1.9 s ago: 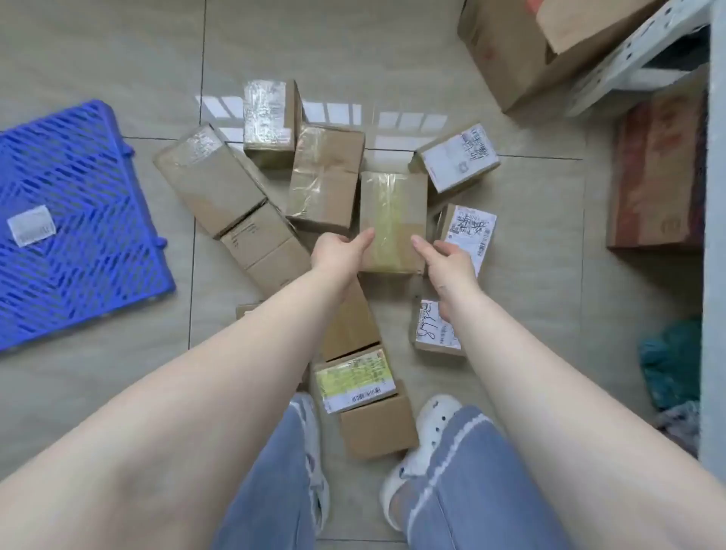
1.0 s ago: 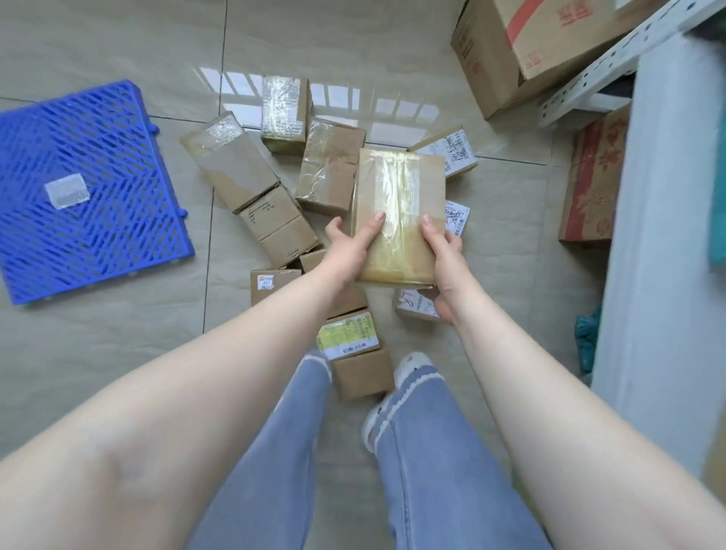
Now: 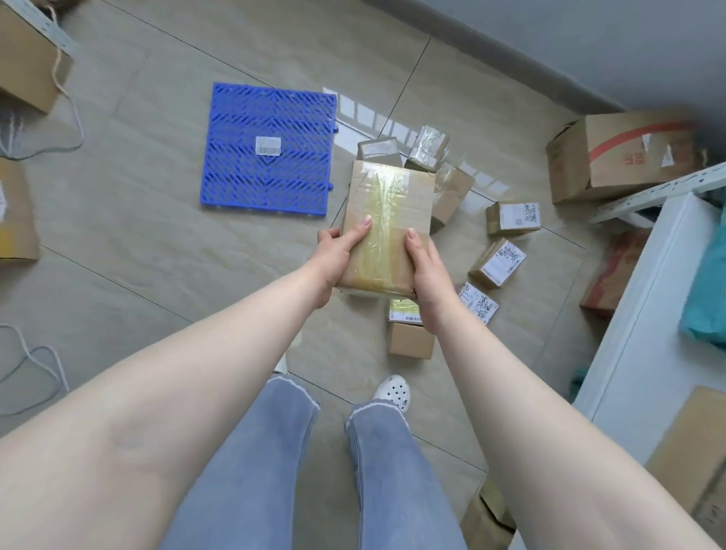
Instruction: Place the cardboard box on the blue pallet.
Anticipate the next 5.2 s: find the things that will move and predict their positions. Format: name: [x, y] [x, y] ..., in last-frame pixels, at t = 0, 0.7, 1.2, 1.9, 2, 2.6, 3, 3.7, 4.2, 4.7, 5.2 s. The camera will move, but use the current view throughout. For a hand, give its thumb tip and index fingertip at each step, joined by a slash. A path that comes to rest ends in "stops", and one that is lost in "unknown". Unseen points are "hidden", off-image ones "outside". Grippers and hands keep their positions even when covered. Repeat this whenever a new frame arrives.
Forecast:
cardboard box with yellow tape: [387, 228] [228, 147] [184, 66] [207, 82] [218, 92] [230, 104] [228, 102] stops
left hand: [372, 218]/[350, 231] [183, 118]/[192, 150] [130, 18]/[152, 71] [181, 64]/[189, 78] [194, 75]/[201, 89] [210, 91]/[215, 102] [205, 87]/[195, 100] [215, 89]/[219, 99] [284, 142]/[279, 146] [355, 184]/[353, 197] [373, 142]/[364, 156]
right hand: [405, 230]/[402, 223] [224, 134]/[232, 135] [171, 37]/[189, 53] [200, 66]/[214, 73] [212, 77]/[225, 83] [226, 94]/[242, 98] [229, 92]/[250, 101] [261, 108]/[263, 122] [359, 188]/[357, 205] [426, 194]/[422, 207] [416, 150]/[414, 160]

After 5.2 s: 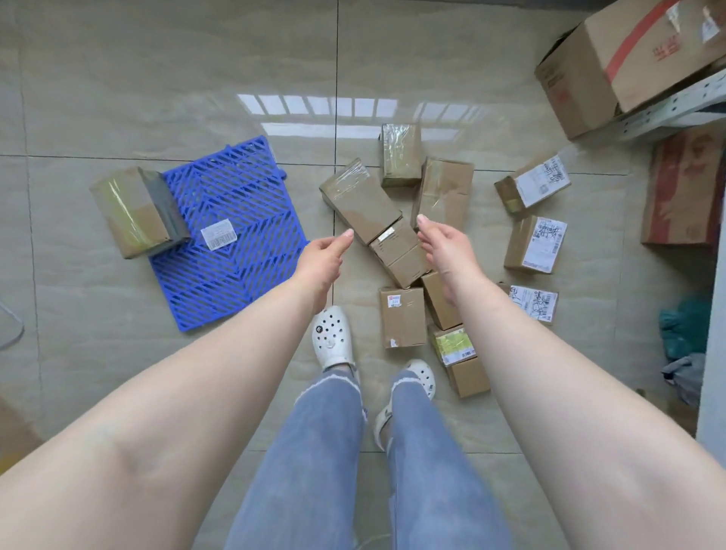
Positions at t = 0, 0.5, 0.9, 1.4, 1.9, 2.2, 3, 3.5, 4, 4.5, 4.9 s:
cardboard box with clear tape: [361, 201] [360, 199] [351, 184] [327, 225] [189, 287] [90, 296] [155, 196] [186, 190] [190, 188] [187, 194] [187, 194]
left hand: [354, 232]/[347, 242] [362, 204]/[353, 219] [342, 186]/[329, 202] [297, 225]/[301, 221] [113, 298]/[156, 287] outside/[53, 297] [116, 199]/[158, 226] [171, 204]/[193, 225] [174, 206]/[197, 227] [172, 227]/[190, 243] [152, 272]/[161, 275]
right hand: [415, 218]/[414, 222] [375, 189]/[384, 193] [360, 181]/[377, 190] [338, 217]/[338, 206] [183, 290]/[195, 274] [61, 301]/[98, 281] [132, 182]/[161, 185] [177, 181]/[195, 178] [185, 182]/[200, 179] [197, 202]/[219, 207] [207, 251]/[213, 261]

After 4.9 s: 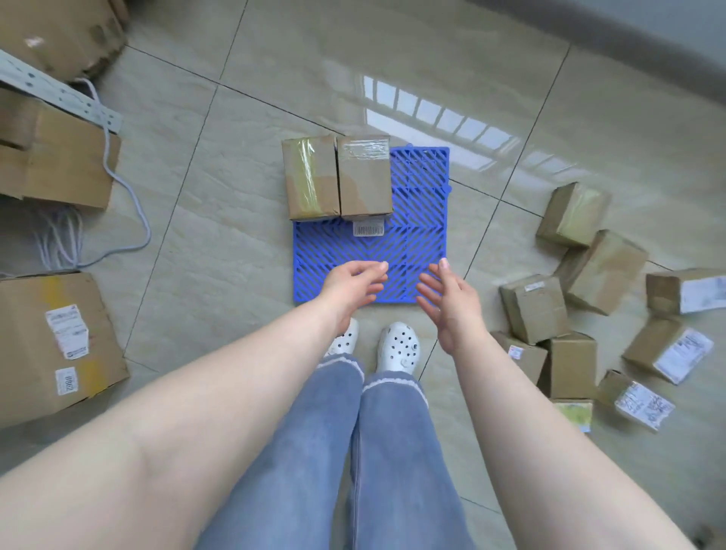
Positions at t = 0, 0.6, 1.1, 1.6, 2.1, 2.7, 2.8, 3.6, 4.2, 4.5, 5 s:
creased taped cardboard box: [604, 271] [604, 271] [604, 271] [604, 271] [603, 272] [669, 303] [681, 314] [568, 332] [400, 298] [405, 254] [438, 191]
left hand: [386, 264]/[385, 268] [619, 383]/[611, 388] outside/[709, 373] [708, 297]/[680, 296] [605, 270]/[569, 263] [686, 300]/[628, 277] [717, 315]/[640, 284] [588, 341]/[516, 300] [370, 306]/[356, 275] [379, 236]/[362, 236] [417, 194]/[389, 214]
right hand: [438, 262]/[425, 269] [682, 435]/[641, 423] outside outside [619, 290]/[605, 292] [700, 309]/[658, 304] [716, 319]/[674, 311] [614, 340]/[579, 311] [425, 291]/[415, 278] [429, 242]/[415, 245] [451, 180]/[439, 192]

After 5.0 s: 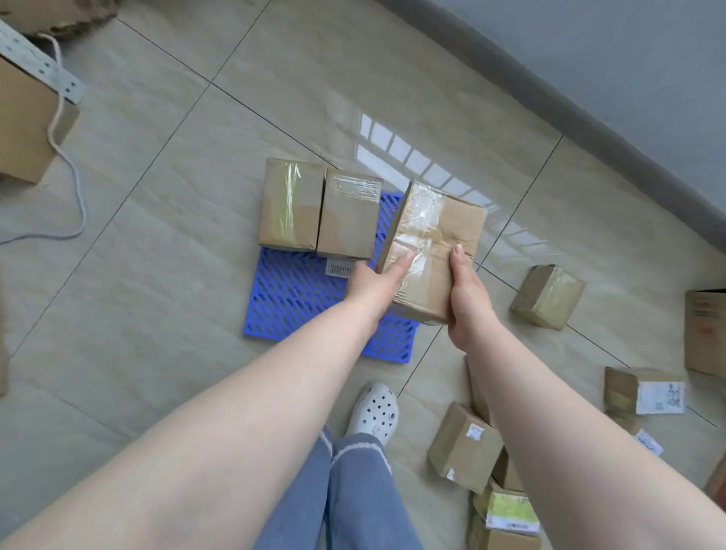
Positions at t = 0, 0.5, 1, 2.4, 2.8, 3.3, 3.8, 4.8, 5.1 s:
creased taped cardboard box: [431, 252] [414, 228] [405, 225] stops
small cardboard box with printed marks: [476, 386] [476, 386] [476, 386] [476, 386] [476, 386] [476, 386] [476, 386] [558, 390] [622, 494]
left hand: [409, 251]/[372, 264] [402, 230]/[390, 251] [386, 233]/[377, 249] outside outside outside [663, 542]/[615, 511] [577, 397]/[543, 388] [667, 506]/[619, 479]
right hand: [449, 245]/[431, 253] [427, 222]/[421, 225] [412, 222]/[415, 225] outside outside outside outside [597, 399]/[578, 398] [695, 526]/[653, 497]

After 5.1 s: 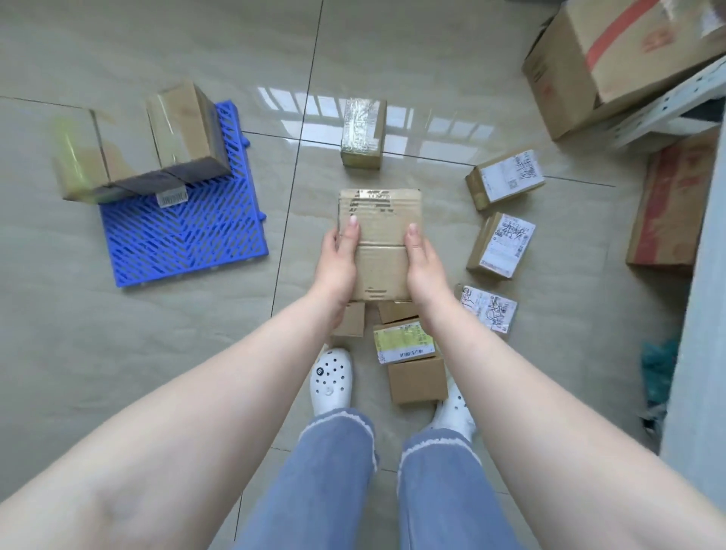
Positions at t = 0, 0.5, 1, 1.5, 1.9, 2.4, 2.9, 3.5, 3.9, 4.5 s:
small cardboard box with printed marks: [380, 245] [340, 430] hidden hidden outside outside outside [96, 234] [114, 227] [115, 226]
left hand: [357, 216]/[357, 228] [261, 411]/[312, 372] unknown
right hand: [409, 228]/[396, 230] [416, 411]/[402, 367] unknown

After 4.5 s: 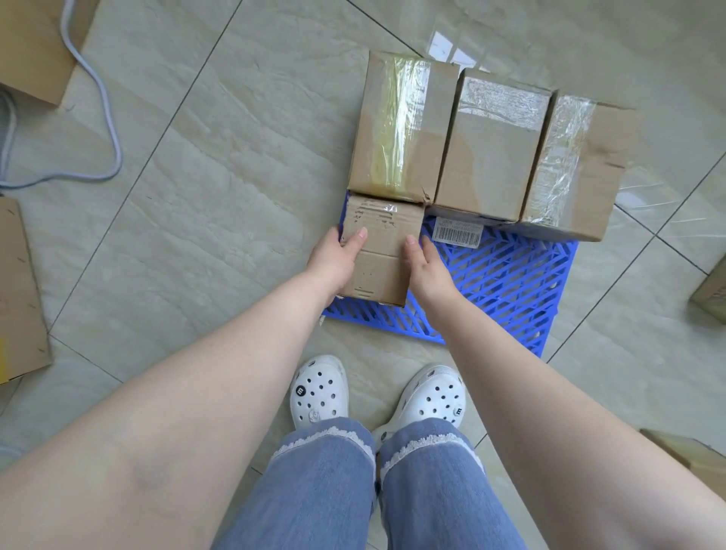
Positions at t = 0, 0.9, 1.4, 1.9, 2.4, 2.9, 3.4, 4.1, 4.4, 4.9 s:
small cardboard box with white sticker: [690, 456] [690, 456] [690, 456] [690, 456] [690, 456] [690, 456] [641, 506] outside outside outside
left hand: [365, 226]/[356, 229] outside unknown
right hand: [411, 234]/[424, 234] outside unknown

